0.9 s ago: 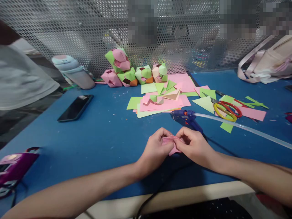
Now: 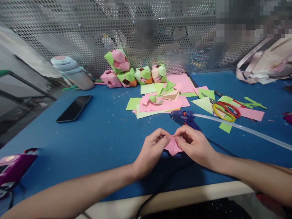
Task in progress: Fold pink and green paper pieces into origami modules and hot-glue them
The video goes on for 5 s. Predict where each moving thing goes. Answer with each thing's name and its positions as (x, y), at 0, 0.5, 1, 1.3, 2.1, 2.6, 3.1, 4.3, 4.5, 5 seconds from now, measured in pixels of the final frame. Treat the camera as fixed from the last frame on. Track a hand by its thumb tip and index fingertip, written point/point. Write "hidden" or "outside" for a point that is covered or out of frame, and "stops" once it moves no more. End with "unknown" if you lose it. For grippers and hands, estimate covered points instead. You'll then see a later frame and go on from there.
pink folded paper module: (173, 145) (174, 148) (174, 148) (174, 149) (172, 139) (174, 146) (173, 144) (176, 148) stops
left hand: (170, 136)/(171, 141) (171, 137)/(172, 141) (173, 140)/(174, 140) (172, 138)/(173, 141) (169, 135)/(168, 137) (175, 139)/(172, 140) (175, 138)/(171, 140) (173, 138)/(172, 141) (173, 137)/(171, 140) (177, 140)/(173, 140)

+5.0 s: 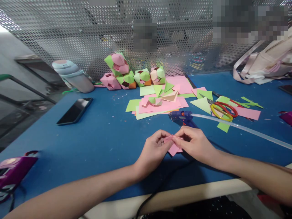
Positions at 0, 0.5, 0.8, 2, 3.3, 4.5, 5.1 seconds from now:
pink folded paper module: (174, 147) (174, 148) (167, 136) (164, 133) (164, 134) (162, 131) (166, 136)
blue hot glue gun: (184, 117) (184, 117) (184, 117) (185, 136) (184, 139) (189, 119) (190, 119)
left hand: (176, 139)/(172, 140) (175, 141)/(173, 142) (168, 131)/(165, 133) (164, 128)/(162, 130) (166, 129)/(163, 132) (163, 127)/(160, 130) (167, 130)/(163, 134)
right hand: (175, 138)/(176, 143) (176, 140)/(173, 144) (189, 140)/(189, 142) (184, 141)/(185, 139) (187, 142)/(187, 141) (186, 123)/(185, 121) (194, 130)/(207, 133)

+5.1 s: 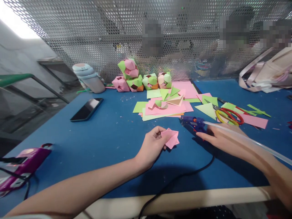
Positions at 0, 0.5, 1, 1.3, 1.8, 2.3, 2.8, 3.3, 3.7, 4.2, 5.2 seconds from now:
pink folded paper module: (171, 138) (181, 149) (181, 149) (181, 151) (181, 151) (183, 152) (182, 151) (181, 147) (180, 148) (180, 147) (175, 139)
left hand: (172, 132)/(169, 136) (183, 141)/(179, 144) (179, 139)/(178, 143) (179, 140)/(178, 143) (178, 140)/(178, 144) (182, 144)/(182, 144) (180, 144)/(178, 145) (181, 143)/(176, 146) (181, 142)/(176, 144) (181, 140)/(179, 143) (174, 133)/(173, 137)
right hand: (199, 134)/(211, 138) (183, 144)/(183, 143) (184, 144)/(186, 146) (182, 143)/(183, 145) (186, 144)/(183, 147) (185, 145)/(185, 144) (185, 143)/(184, 147) (186, 142)/(186, 146) (184, 143)/(183, 145) (185, 142)/(185, 146) (192, 130)/(191, 124)

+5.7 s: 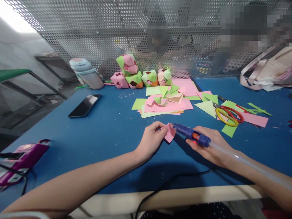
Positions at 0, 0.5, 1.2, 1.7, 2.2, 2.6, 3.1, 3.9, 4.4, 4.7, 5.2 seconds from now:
blue hot glue gun: (193, 135) (190, 140) (191, 140) (189, 141) (190, 141) (189, 142) (191, 141) (194, 137) (192, 139) (192, 140) (193, 120)
right hand: (189, 140)/(192, 139) (191, 145)/(193, 143) (191, 144)/(194, 142) (190, 145)/(194, 144) (190, 145)/(194, 144) (191, 146)/(193, 144) (190, 146)/(194, 143) (190, 143)/(197, 145) (191, 144)/(196, 145) (190, 145)/(196, 145) (192, 123)/(190, 120)

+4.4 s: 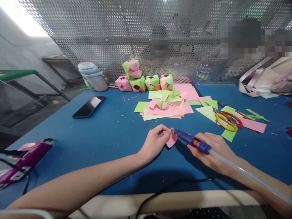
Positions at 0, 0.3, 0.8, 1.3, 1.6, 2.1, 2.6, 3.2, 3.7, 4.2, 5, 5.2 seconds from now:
pink folded paper module: (172, 138) (171, 138) (171, 137) (173, 142) (179, 148) (181, 149) (181, 149) (181, 151) (181, 153) (181, 150) (182, 156) (181, 159)
blue hot glue gun: (193, 141) (193, 142) (195, 124) stops
left hand: (173, 131)/(171, 135) (172, 132)/(171, 136) (169, 131)/(168, 135) (172, 136)/(171, 140) (180, 140)/(177, 145) (180, 141)/(177, 144) (180, 141)/(178, 144) (180, 142)/(179, 145) (184, 145)/(182, 146) (181, 142)/(179, 144) (181, 147)/(181, 151) (179, 149)/(181, 153)
right hand: (192, 147)/(197, 148) (191, 147)/(196, 148) (192, 127)/(191, 123) (201, 144)/(216, 151) (184, 144)/(185, 143) (184, 143)/(185, 145) (185, 143)/(184, 144) (185, 144)/(185, 148) (185, 147)/(186, 149) (184, 143)/(181, 143) (185, 147)/(185, 152) (185, 149)/(185, 154)

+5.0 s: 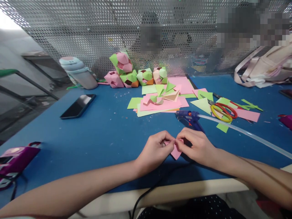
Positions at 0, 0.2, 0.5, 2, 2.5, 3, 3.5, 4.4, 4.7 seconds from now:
pink folded paper module: (177, 150) (175, 153) (175, 151) (173, 140) (173, 141) (157, 113) (157, 113) outside outside
blue hot glue gun: (191, 117) (191, 117) (191, 117) (191, 117) (191, 117) (191, 117) (191, 117) (180, 119) (126, 105)
left hand: (175, 141)/(175, 145) (174, 143)/(175, 147) (175, 140)/(176, 144) (172, 138)/(168, 138) (175, 135)/(168, 138) (161, 110)/(155, 112) (159, 114)/(156, 111) (167, 217)/(165, 213) outside
right hand: (179, 141)/(179, 146) (179, 143)/(179, 148) (180, 140)/(179, 144) (179, 138)/(177, 140) (179, 140)/(175, 137) (178, 154)/(175, 150) (182, 162)/(181, 160) (179, 129)/(184, 132) (121, 113)/(133, 117)

